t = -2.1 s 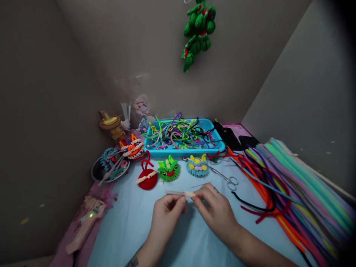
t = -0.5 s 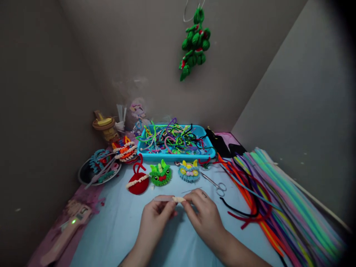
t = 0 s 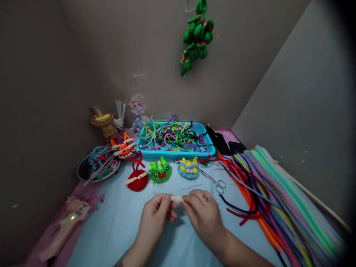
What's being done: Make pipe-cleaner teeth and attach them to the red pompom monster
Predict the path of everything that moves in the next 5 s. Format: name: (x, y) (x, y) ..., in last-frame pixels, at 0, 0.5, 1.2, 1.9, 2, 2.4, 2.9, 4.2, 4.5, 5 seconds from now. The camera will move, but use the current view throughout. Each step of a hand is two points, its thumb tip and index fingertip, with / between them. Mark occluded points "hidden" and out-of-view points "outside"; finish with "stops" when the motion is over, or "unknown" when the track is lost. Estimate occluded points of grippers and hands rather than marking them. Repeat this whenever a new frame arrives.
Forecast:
translucent glue stick: (178, 199) (179, 200) (178, 199) (178, 198) (178, 197) (179, 196) (178, 199) (179, 201) (178, 199) (176, 207)
left hand: (172, 193)/(176, 204) (173, 199)/(177, 198) (175, 195)/(176, 203) (175, 198)/(174, 195) (175, 197)/(173, 195) (174, 195)/(177, 205) (173, 194)/(174, 211) (173, 199)/(171, 209) (177, 201)/(175, 192) (174, 202)/(175, 201)
right hand: (187, 200)/(183, 203) (185, 204)/(180, 197) (186, 201)/(181, 202) (187, 200)/(182, 201) (187, 199)/(182, 200) (187, 198)/(183, 200) (185, 200)/(181, 203) (184, 204)/(186, 211) (179, 203)/(180, 205) (175, 205)/(179, 218)

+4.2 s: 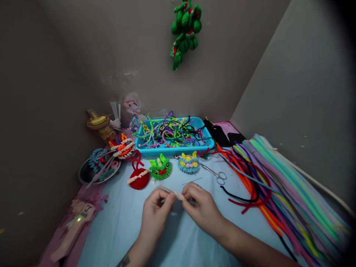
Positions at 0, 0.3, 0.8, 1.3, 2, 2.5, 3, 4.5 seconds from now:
short coiled cream pipe cleaner: (179, 196) (177, 193) (174, 200) (174, 194) (178, 205) (175, 200) (175, 200) (125, 184)
translucent glue stick: (180, 197) (179, 194) (177, 202) (178, 195) (181, 208) (178, 201) (181, 208) (168, 198)
left hand: (173, 195)/(172, 205) (178, 196)/(175, 188) (175, 197)/(176, 197) (173, 193)/(172, 191) (173, 201)/(174, 200) (172, 200)/(170, 197) (179, 202)/(183, 199) (131, 183)/(130, 179)
right hand: (185, 199)/(187, 206) (180, 198)/(181, 200) (176, 201)/(180, 213) (181, 198)/(178, 203) (179, 203)/(180, 217) (177, 203)/(180, 212) (181, 199)/(179, 214) (181, 203)/(179, 206)

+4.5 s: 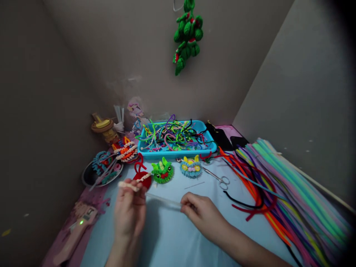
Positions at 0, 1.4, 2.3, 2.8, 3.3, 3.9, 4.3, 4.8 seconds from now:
short coiled cream pipe cleaner: (128, 186) (172, 193) (170, 194) (173, 194) (176, 200) (171, 196) stops
translucent glue stick: (170, 202) (180, 196) (190, 195) stops
long cream pipe cleaner: (317, 185) (317, 185) hidden hidden (266, 126) (240, 11) (170, 258) (165, 204)
left hand: (133, 186)/(132, 182) (171, 197)/(174, 193) (168, 197)/(170, 198) (172, 200)/(174, 200) (172, 201)/(175, 204) (162, 197)/(165, 193) (180, 262)/(192, 244) (167, 209)/(169, 215)
right hand: (183, 207)/(181, 210) (184, 205)/(183, 202) (297, 162)/(293, 160) (277, 152)/(271, 151) (258, 126)/(262, 125) (212, 81)/(207, 84) unknown

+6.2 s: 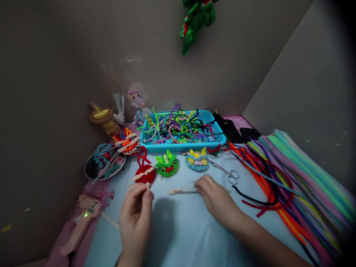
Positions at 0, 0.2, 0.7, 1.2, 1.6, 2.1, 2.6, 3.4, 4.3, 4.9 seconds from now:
translucent glue stick: (198, 192) (200, 184) (178, 204) (167, 206) (167, 200) (167, 197) (168, 212) (171, 243) (165, 189) (166, 195)
long cream pipe cleaner: (126, 224) (138, 226) (146, 226) (146, 226) (147, 224) (147, 224) (144, 212) (145, 219) (144, 234) (144, 235)
left hand: (152, 192)/(152, 188) (173, 194)/(175, 193) (184, 203)/(191, 201) (185, 204)/(192, 202) (187, 205)/(196, 206) (188, 207)/(192, 207) (182, 205)/(186, 205) (186, 207)/(188, 211) (183, 199)/(182, 209) (184, 201)/(187, 203)
right hand: (201, 187)/(196, 189) (208, 188)/(204, 188) (195, 202)/(194, 201) (196, 203)/(189, 200) (196, 203)/(188, 200) (198, 204)/(187, 198) (197, 200)/(185, 203) (197, 204)/(192, 212) (196, 209)/(182, 201) (195, 206)/(186, 201)

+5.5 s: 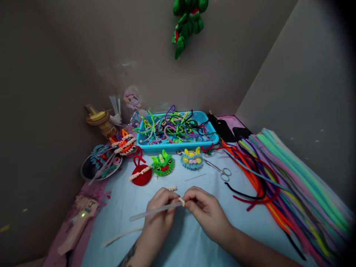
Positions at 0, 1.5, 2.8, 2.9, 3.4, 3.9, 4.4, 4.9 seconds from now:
translucent glue stick: (160, 210) hidden (165, 186) (165, 185) (164, 187) (167, 200) (171, 217) (163, 238)
long cream pipe cleaner: (139, 229) (142, 195) (144, 210) (143, 210) (143, 210) (141, 197) (146, 198) (146, 199)
left hand: (176, 199)/(180, 205) (173, 199)/(178, 203) (177, 198)/(179, 202) (176, 198)/(178, 203) (175, 197)/(176, 204) (174, 197)/(177, 199) (178, 202)/(179, 209) (180, 204)/(180, 212)
right hand: (186, 201)/(184, 206) (191, 196)/(182, 205) (190, 192)/(186, 193) (189, 191)/(185, 193) (186, 194)/(180, 195) (187, 194)/(181, 199) (189, 198)/(183, 207) (189, 203)/(185, 213)

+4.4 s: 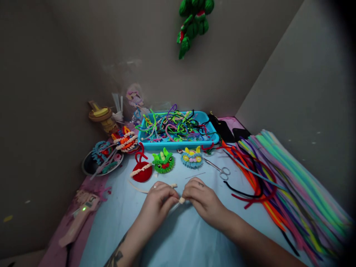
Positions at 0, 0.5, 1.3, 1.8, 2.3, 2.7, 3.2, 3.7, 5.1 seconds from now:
translucent glue stick: (171, 211) (163, 231) (165, 184) (168, 188) (140, 205) (149, 208) (162, 213) (178, 218) (168, 187)
long cream pipe cleaner: (147, 193) (147, 194) (182, 186) (180, 187) (140, 202) (146, 190) (146, 190) (185, 211) (183, 185)
left hand: (179, 197)/(179, 204) (181, 200)/(181, 207) (178, 195)/(182, 195) (176, 195)/(182, 194) (173, 197)/(176, 197) (176, 195)/(180, 196) (175, 195)/(180, 199) (185, 204)/(185, 214) (179, 191)/(180, 187)
right hand: (190, 194)/(183, 203) (189, 199)/(185, 208) (189, 186)/(185, 189) (188, 188)/(183, 190) (186, 190)/(182, 193) (190, 190)/(183, 194) (192, 192)/(183, 197) (192, 201)/(191, 212) (191, 185)/(186, 188)

